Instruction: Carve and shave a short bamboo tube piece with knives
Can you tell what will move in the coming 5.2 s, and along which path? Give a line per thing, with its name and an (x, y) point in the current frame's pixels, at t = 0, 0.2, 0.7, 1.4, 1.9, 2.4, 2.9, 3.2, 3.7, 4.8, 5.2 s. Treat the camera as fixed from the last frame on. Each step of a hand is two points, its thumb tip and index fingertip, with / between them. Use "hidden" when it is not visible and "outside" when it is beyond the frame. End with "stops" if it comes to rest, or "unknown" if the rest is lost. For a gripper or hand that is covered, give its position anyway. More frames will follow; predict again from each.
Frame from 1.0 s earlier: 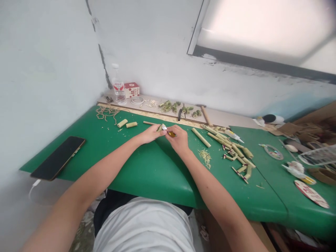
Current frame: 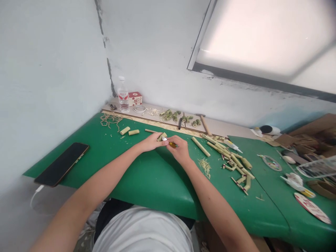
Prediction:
short green bamboo tube: (162, 137) (162, 137) (163, 137) (162, 133) (159, 130) (161, 132) (160, 132) (161, 133) (162, 135) stops
small yellow-handled carving knife: (171, 143) (172, 142) (171, 143) (177, 138) (174, 140) (174, 140) stops
left hand: (171, 143)/(165, 141) (172, 142)/(165, 140) (172, 143)/(165, 141) (168, 133)/(165, 137) (160, 137)/(163, 129) (165, 128)/(165, 131) (164, 128)/(160, 131) (164, 132)/(159, 130) (165, 131)/(165, 130) (172, 140)/(166, 140) (172, 139)/(165, 141)
right hand: (166, 143)/(165, 144) (168, 141)/(167, 142) (167, 143)/(165, 144) (172, 136)/(172, 138) (170, 138)/(169, 140) (170, 138)/(169, 140) (169, 139)/(166, 136) (168, 139)/(166, 137) (169, 139)/(167, 137) (168, 140)/(166, 139) (167, 140)/(165, 140)

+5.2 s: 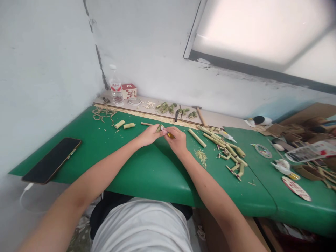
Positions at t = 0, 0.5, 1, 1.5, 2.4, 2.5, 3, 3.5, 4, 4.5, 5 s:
left hand: (169, 131)/(162, 133) (168, 131)/(159, 134) (168, 132)/(164, 131) (167, 133)/(165, 130) (162, 128)/(163, 129) (162, 129)/(163, 129) (163, 131)/(165, 130) (166, 130)/(161, 132) (167, 130)/(162, 131) (166, 132)/(164, 131) (168, 130)/(161, 133)

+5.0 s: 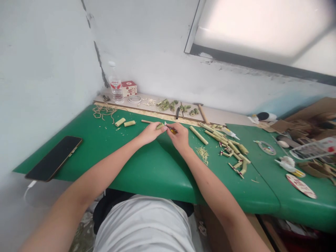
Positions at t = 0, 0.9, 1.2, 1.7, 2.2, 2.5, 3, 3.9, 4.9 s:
short green bamboo tube: (160, 126) (161, 126) (160, 126) (160, 127) (159, 127) (162, 126) (158, 121) (157, 120) (161, 123)
left hand: (169, 127)/(162, 130) (171, 131)/(165, 130) (172, 130)/(162, 131) (166, 120)/(163, 128) (163, 120)/(165, 127) (162, 124)/(165, 125) (165, 123)/(160, 120) (164, 116)/(158, 123) (168, 124)/(164, 125)

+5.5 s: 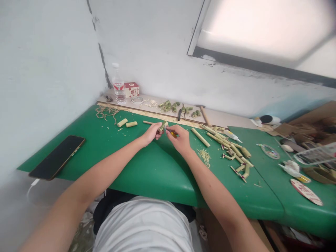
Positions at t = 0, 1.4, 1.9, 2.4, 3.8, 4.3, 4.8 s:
left hand: (165, 121)/(164, 130) (164, 120)/(167, 123) (165, 120)/(168, 124) (165, 121)/(168, 124) (166, 121)/(168, 125) (164, 122)/(168, 120) (164, 130)/(167, 120)

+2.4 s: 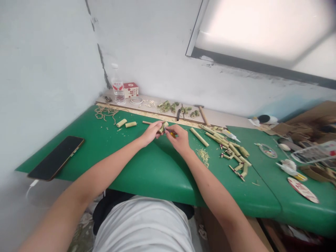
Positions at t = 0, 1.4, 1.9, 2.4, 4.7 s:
left hand: (164, 121)/(167, 124) (165, 121)/(167, 125) (163, 122)/(167, 120) (163, 130)/(166, 119) (166, 126)/(168, 122)

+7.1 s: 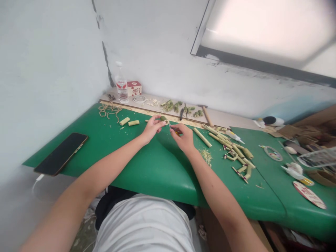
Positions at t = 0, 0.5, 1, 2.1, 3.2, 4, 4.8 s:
short green bamboo tube: (164, 120) (164, 121) (165, 122) (162, 121) (164, 125) (167, 124) (169, 126)
small yellow-handled carving knife: (176, 132) (176, 131) (176, 132) (176, 131) (177, 131) (176, 132) (185, 127)
left hand: (167, 122)/(162, 118) (163, 120)/(165, 122) (162, 123)/(168, 120) (165, 123)/(163, 121) (168, 121)/(169, 126) (168, 127)/(169, 122) (169, 127)/(170, 125)
right hand: (171, 129)/(169, 128) (170, 130)/(169, 128) (170, 130)/(168, 129) (170, 130)/(168, 128) (172, 129)/(170, 128) (169, 130)/(168, 129) (179, 124)/(177, 124)

